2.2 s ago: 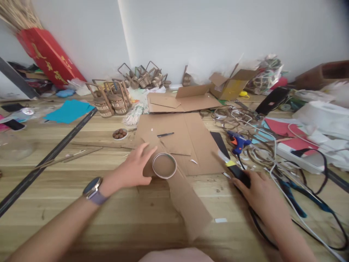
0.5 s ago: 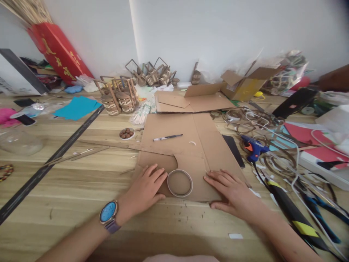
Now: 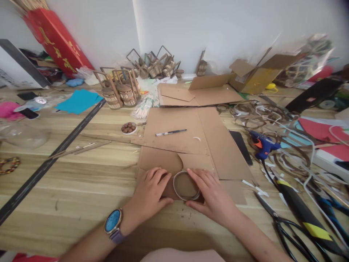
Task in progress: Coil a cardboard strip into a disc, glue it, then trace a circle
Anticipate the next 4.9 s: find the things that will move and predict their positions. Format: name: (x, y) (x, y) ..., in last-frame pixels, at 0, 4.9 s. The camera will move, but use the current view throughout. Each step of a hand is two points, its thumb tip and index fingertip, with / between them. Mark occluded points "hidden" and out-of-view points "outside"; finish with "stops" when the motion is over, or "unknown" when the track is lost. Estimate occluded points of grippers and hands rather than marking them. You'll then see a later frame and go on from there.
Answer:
thin white tape ring with green lining: (187, 185) (194, 175)
right hand: (187, 198)/(185, 170) (199, 178)/(196, 173)

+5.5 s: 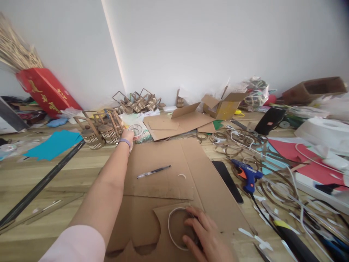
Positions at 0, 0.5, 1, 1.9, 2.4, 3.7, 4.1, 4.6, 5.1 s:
cardboard scrap with curved cutouts: (166, 234) (166, 234) (166, 234) outside outside outside (172, 259) stops
thin white tape ring with green lining: (183, 229) (184, 224) (210, 203) (234, 228) (177, 179) (88, 217) stops
white tape ring: (136, 130) (144, 134) (171, 247) outside outside outside outside outside (181, 254)
left hand: (140, 130)/(137, 129) (142, 130)/(143, 131) (162, 232)/(168, 223) outside/(165, 258) outside outside/(153, 257) outside/(163, 255) outside/(168, 257) outside/(168, 235)
right hand: (189, 234)/(186, 226) (186, 248)/(184, 210) (204, 221)/(212, 193) (229, 242)/(237, 210) (183, 249)/(179, 211) outside outside outside/(182, 238) outside/(183, 229)

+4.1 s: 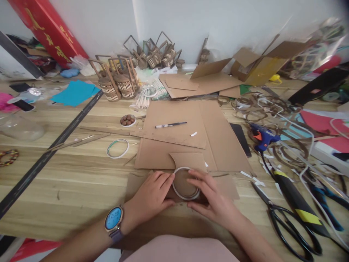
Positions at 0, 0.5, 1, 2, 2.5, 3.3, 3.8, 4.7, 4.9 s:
white tape ring: (187, 183) (191, 182) (191, 178) (191, 179) stops
left hand: (175, 202)/(177, 177) (177, 200)/(182, 177) (181, 192)/(182, 167) (185, 192)/(184, 167) (184, 192)/(184, 167) (182, 190)/(183, 167) stops
right hand: (190, 200)/(186, 182) (197, 197)/(196, 168) (196, 191)/(197, 164) (199, 191)/(198, 164) (198, 192)/(198, 163) (225, 167)/(223, 160) (202, 188)/(203, 162) (200, 192)/(200, 165) (199, 192)/(199, 166)

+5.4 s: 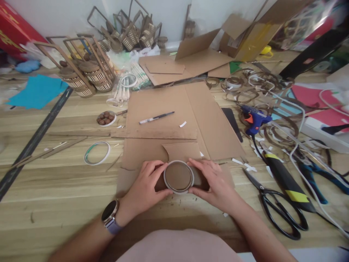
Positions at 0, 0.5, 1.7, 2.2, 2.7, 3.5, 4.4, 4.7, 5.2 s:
left hand: (170, 189)/(169, 165) (170, 189)/(171, 165) (167, 184)/(169, 161) (169, 187)/(170, 164) (169, 188)/(169, 165) (177, 189)/(176, 164) (178, 189)/(174, 157) (177, 189)/(174, 157) (176, 190)/(167, 153)
right hand: (190, 186)/(188, 162) (190, 186)/(186, 160) (188, 184)/(185, 159) (188, 186)/(186, 161) (189, 186)/(186, 162) (193, 176)/(189, 159) (195, 174)/(188, 159) stops

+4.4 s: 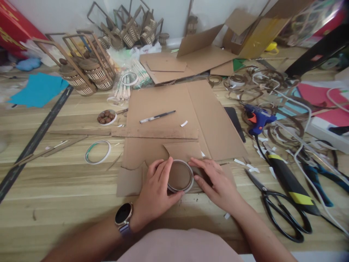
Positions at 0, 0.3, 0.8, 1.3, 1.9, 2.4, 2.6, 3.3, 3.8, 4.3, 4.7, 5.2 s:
black and clear pen: (158, 116) (158, 116) (158, 116) (158, 116) (158, 116) (158, 116) (158, 116) (158, 116) (158, 116) (158, 116) (153, 117) (223, 169)
left hand: (178, 189)/(175, 157) (178, 189)/(175, 157) (176, 190)/(168, 153) (175, 192)/(169, 155) (177, 195)/(171, 156) (176, 195)/(171, 156) (176, 194)/(171, 156) (176, 192)/(171, 156) (175, 191)/(172, 157) (176, 191)/(172, 158) (177, 192)/(171, 157) (178, 192)/(170, 155)
right hand: (196, 174)/(189, 160) (198, 174)/(189, 159) (197, 174)/(189, 160) (198, 174)/(188, 161) (198, 175)/(189, 163) (198, 174)/(189, 163) (198, 175)/(189, 163) (200, 172)/(192, 162) (216, 159)/(208, 154) (179, 132)/(174, 132) (159, 116)/(160, 114) (202, 165)/(203, 167)

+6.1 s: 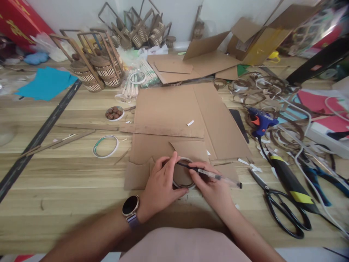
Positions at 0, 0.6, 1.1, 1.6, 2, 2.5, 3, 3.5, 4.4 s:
black and clear pen: (210, 175) (212, 176) (213, 178) (214, 177) (206, 172) (204, 163) (202, 166) (206, 171) (207, 174)
right hand: (193, 169)/(190, 167) (192, 170)/(190, 169) (193, 170)/(191, 169) (194, 170)/(193, 168) (191, 174)/(188, 174) (188, 165)/(185, 165) (188, 168)/(184, 169) (188, 168)/(185, 169) (189, 173)/(187, 176)

